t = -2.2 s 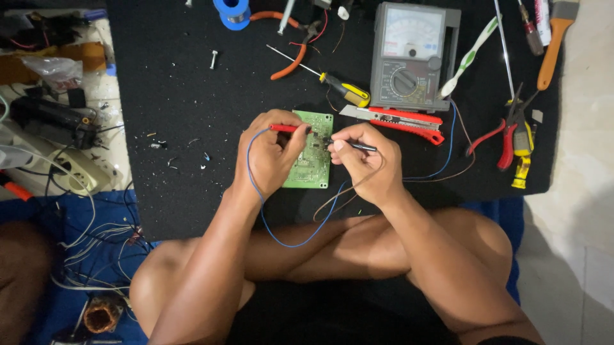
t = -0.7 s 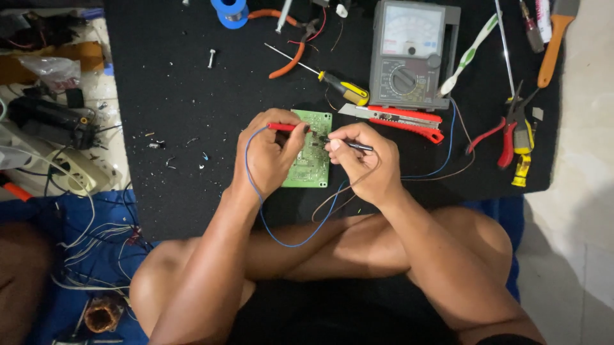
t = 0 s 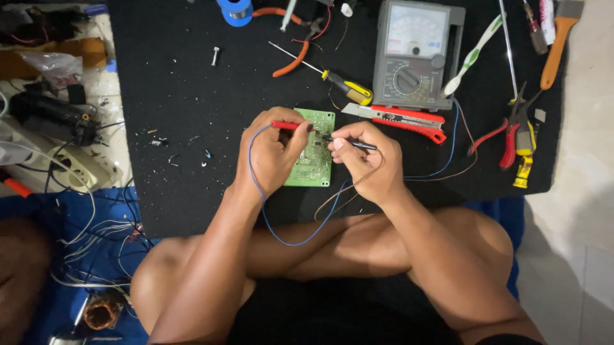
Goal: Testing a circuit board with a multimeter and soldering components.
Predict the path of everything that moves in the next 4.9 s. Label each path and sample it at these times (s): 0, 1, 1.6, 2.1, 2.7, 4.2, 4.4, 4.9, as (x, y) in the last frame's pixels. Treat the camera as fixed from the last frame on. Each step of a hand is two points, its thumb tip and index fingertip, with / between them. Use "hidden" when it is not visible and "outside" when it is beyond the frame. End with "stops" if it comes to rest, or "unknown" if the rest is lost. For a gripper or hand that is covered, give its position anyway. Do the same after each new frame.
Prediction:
red multimeter probe: (288, 126) (300, 140) (303, 144) (304, 143) (304, 145) (307, 145) (302, 143) (311, 141)
black multimeter probe: (360, 145) (374, 143) (371, 140) (370, 141) (371, 140) (371, 138) (372, 141) (347, 142)
left hand: (309, 124)/(304, 124) (318, 140)/(313, 140) (321, 144)/(320, 144) (321, 144)/(322, 144) (322, 145)/(323, 145) (325, 147)/(325, 143) (321, 144)/(323, 144) (315, 142)/(321, 133)
right hand: (337, 140)/(334, 136) (353, 139)/(350, 141) (350, 141)/(345, 142) (350, 140)/(345, 141) (350, 141)/(345, 142) (350, 138)/(345, 139) (350, 137)/(346, 135) (317, 136)/(323, 123)

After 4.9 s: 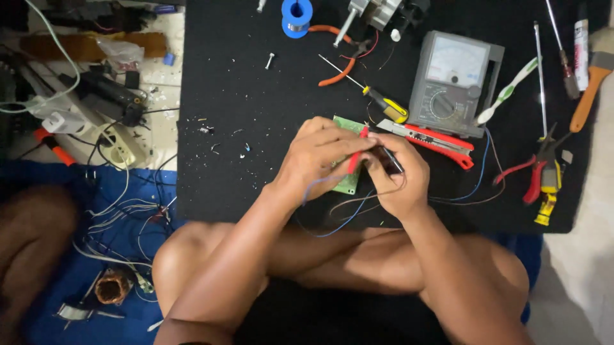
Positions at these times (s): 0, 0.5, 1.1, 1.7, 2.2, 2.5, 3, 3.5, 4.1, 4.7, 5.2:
red multimeter probe: (358, 153) (381, 185) (542, 183) (526, 135) (513, 127) (516, 112) (503, 121) stops
black multimeter probe: (390, 159) (397, 165) (560, 183) (532, 164) (509, 150) (496, 142) (515, 116) (526, 117) (504, 138) stops
light blue soldering iron: hidden hidden hidden (167, 69) (167, 69) (177, 52) (189, 28) (73, 44) (301, 327) outside outside
left hand: (366, 154)/(373, 147) (366, 194)/(395, 178) (340, 199)/(333, 170) (307, 197)/(307, 175) (275, 174)/(273, 155) (99, 72)/(91, 54) (185, 45)/(183, 43) (120, 85)/(112, 73) (319, 316)/(289, 289) outside/(341, 294) (182, 324)/(176, 308)
right hand: (363, 150)/(371, 139) (384, 160)/(382, 151) (562, 183)/(585, 174) (546, 152)/(577, 136) (529, 152)/(557, 142) (535, 133)/(530, 129) (544, 126)/(529, 130) (559, 135)/(550, 132) (340, 286)/(366, 294) (410, 319)/(439, 318) outside

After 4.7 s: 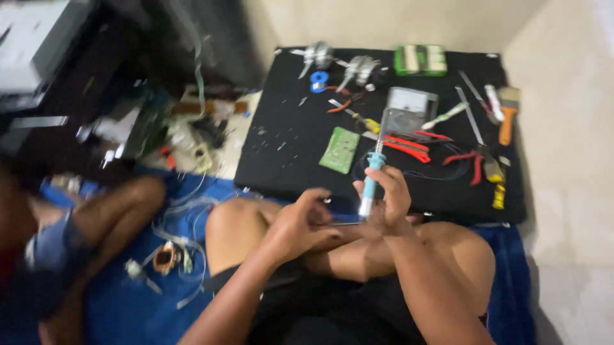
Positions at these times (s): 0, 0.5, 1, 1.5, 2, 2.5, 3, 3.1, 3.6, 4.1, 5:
light blue soldering iron: (376, 160) (468, 160) (399, 157) (371, 158) (380, 170) (381, 160) (366, 136) (364, 135) (360, 138) (355, 142) (355, 149)
left hand: (335, 238)/(326, 197) (233, 203)/(233, 191) (306, 235)/(320, 221) (291, 233)/(311, 214) (309, 203)/(298, 207) (304, 137)/(297, 138) (305, 126)/(310, 108) (305, 128)/(313, 105) (302, 130)/(310, 104) (304, 126)/(314, 105) (294, 119)/(292, 105)
right hand: (356, 180)/(367, 170) (479, 191)/(470, 177) (415, 169)/(412, 161) (385, 171)/(381, 161) (392, 175)/(389, 171) (393, 166)/(393, 159) (375, 152)/(377, 140) (372, 151)/(375, 138) (365, 156)/(367, 142) (358, 160)/(359, 150) (359, 159)/(359, 153)

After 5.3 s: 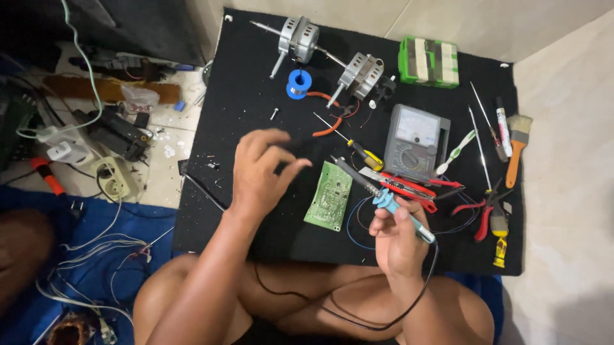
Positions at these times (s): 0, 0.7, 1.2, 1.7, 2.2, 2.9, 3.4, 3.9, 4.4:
green circuit board: (329, 196) (329, 196) (329, 196) (322, 193) (288, 177) (294, 183) (304, 188) (297, 192) (297, 192)
light blue soldering iron: (384, 198) (385, 197) (391, 196) (390, 198) (388, 196) (372, 198) (378, 196) (392, 202) (412, 201)
left hand: (310, 160)/(290, 164) (289, 150)/(279, 152) (312, 167)/(305, 158) (305, 196)/(311, 175) (279, 163)/(284, 154) (277, 171)/(286, 159) (292, 173)/(296, 162) (282, 151)/(285, 144) (293, 99)/(294, 89)
right hand: (403, 209)/(398, 204) (406, 208)/(402, 200) (407, 208)/(410, 195) (410, 210)/(409, 201) (407, 210)/(406, 202) (394, 211)/(391, 203) (398, 209)/(396, 203) (414, 213)/(411, 203) (434, 213)/(432, 201)

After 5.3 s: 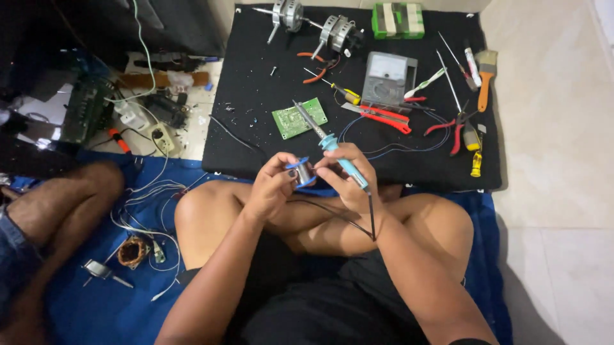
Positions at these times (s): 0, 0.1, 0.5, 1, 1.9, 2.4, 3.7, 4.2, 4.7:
green circuit board: (299, 118) (299, 118) (299, 118) (299, 118) (299, 118) (299, 118) (320, 114) (319, 110) (320, 106)
light blue soldering iron: (329, 143) (331, 141) (329, 147) (333, 142) (336, 145) (336, 141) (370, 147) stops
blue solder spool: (302, 172) (305, 172) (304, 165) (312, 166) (313, 178) (316, 177) (309, 113) stops
left hand: (295, 173)/(294, 160) (302, 174)/(297, 162) (307, 172)/(298, 163) (315, 176)/(310, 169) (305, 177)/(306, 164) (307, 176)/(307, 166) (312, 121)/(313, 106) stops
right hand: (319, 171)/(327, 154) (322, 166)/(332, 153) (321, 170)/(328, 158) (328, 161)/(328, 154) (322, 171)/(329, 160) (330, 162)/(331, 153) (378, 151)/(381, 148) (371, 157)/(374, 154) (376, 155)/(379, 154)

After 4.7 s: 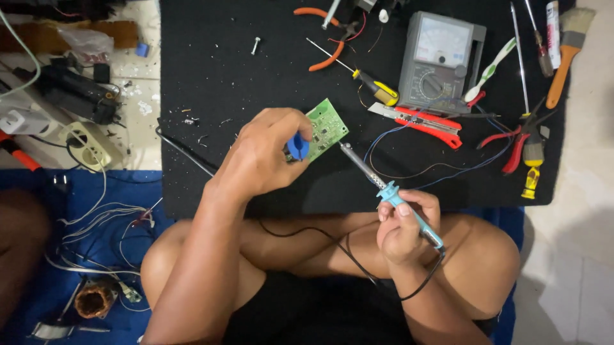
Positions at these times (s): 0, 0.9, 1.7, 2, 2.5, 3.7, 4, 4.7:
blue solder spool: (296, 147) (300, 143) (303, 143) (302, 138) stops
left hand: (307, 159)/(306, 139) (303, 152)/(312, 129) (306, 150)/(312, 130) (308, 151)/(313, 125) (310, 153)/(312, 126) (316, 149)/(313, 126) (314, 154)/(314, 128) (312, 152)/(312, 123)
right hand: (401, 203)/(402, 194) (400, 209)/(400, 200) (397, 209)/(396, 201) (400, 208)/(399, 200) (397, 209)/(396, 203) (392, 207)/(391, 200) stops

